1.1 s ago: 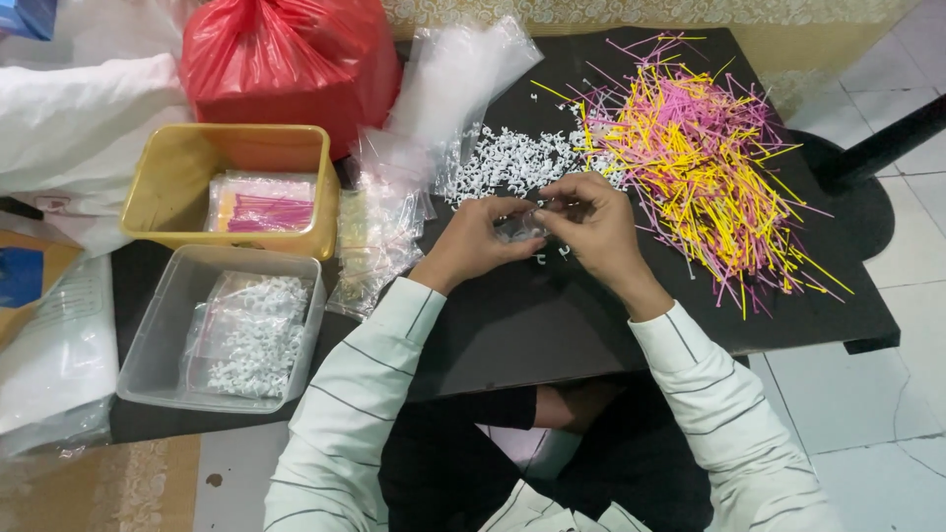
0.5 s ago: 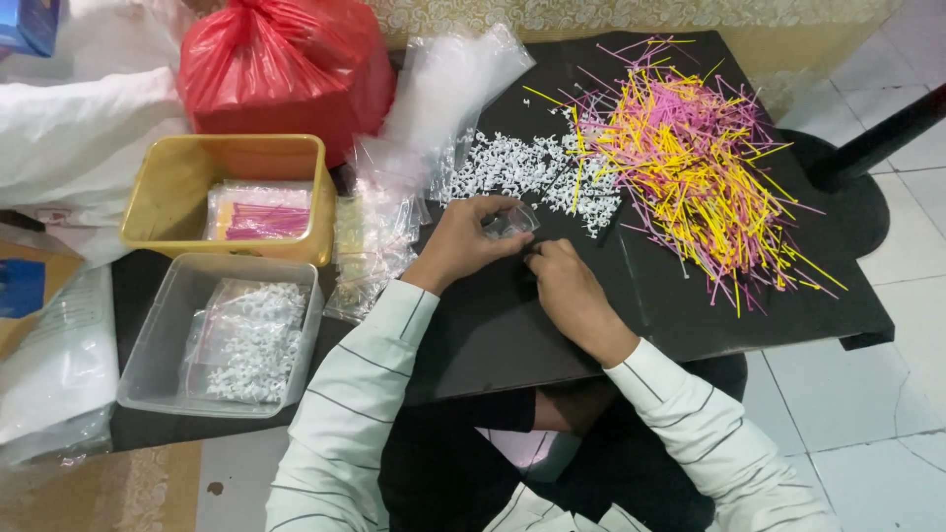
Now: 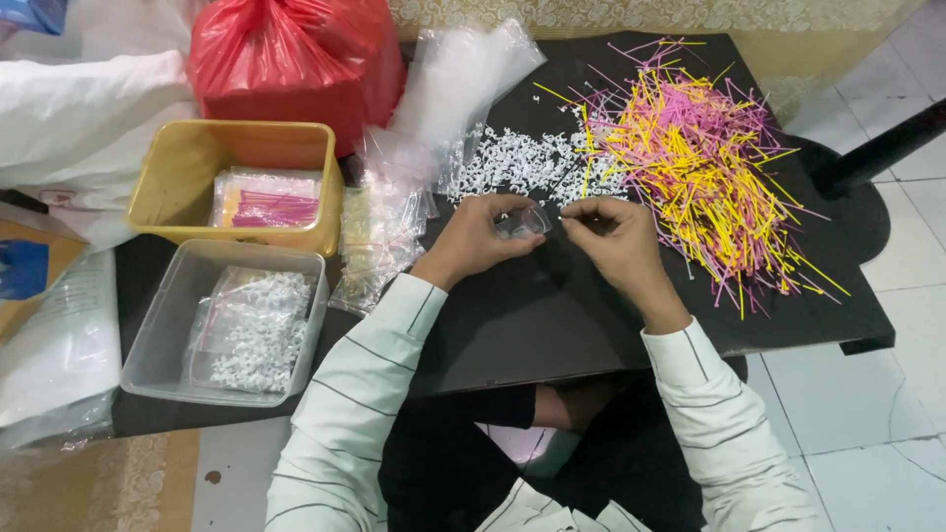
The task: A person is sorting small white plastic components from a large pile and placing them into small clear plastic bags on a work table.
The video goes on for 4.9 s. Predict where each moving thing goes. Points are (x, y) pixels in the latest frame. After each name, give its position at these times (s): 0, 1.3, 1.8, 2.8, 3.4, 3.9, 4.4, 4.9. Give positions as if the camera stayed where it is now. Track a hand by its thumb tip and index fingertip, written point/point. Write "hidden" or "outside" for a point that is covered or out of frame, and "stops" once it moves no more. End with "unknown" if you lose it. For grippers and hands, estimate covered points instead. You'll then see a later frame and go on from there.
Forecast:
small clear plastic bag of white components: (522, 225) (532, 239) (524, 239) (516, 236) (327, 280) (256, 311) stops
left hand: (543, 241)/(534, 206) (519, 226)/(521, 211) (507, 221)/(505, 211) (502, 222)/(503, 210) (284, 266)/(282, 262) (224, 286)/(173, 264) (458, 212)/(460, 200) (464, 201)/(476, 182)
right hand: (564, 226)/(564, 213) (540, 232)/(534, 201) (543, 220)/(541, 221) (525, 249)/(523, 217) (341, 270)/(336, 245) (365, 221)/(364, 214) (548, 162)/(549, 153) (594, 147)/(585, 137)

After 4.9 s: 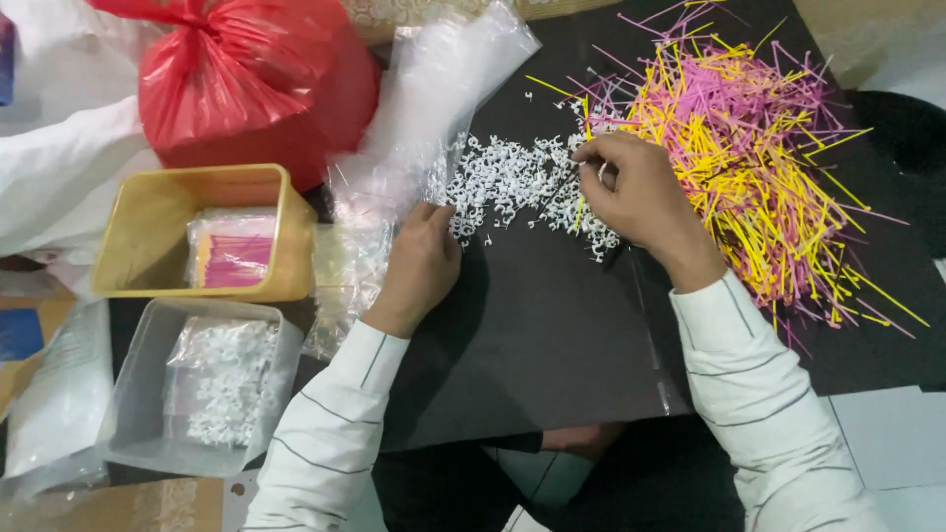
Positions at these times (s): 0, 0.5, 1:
left hand: (445, 235)/(457, 214) (471, 254)/(470, 220) (460, 248)/(465, 226)
right hand: (584, 172)/(574, 160) (600, 248)/(605, 232) (494, 255)/(484, 234)

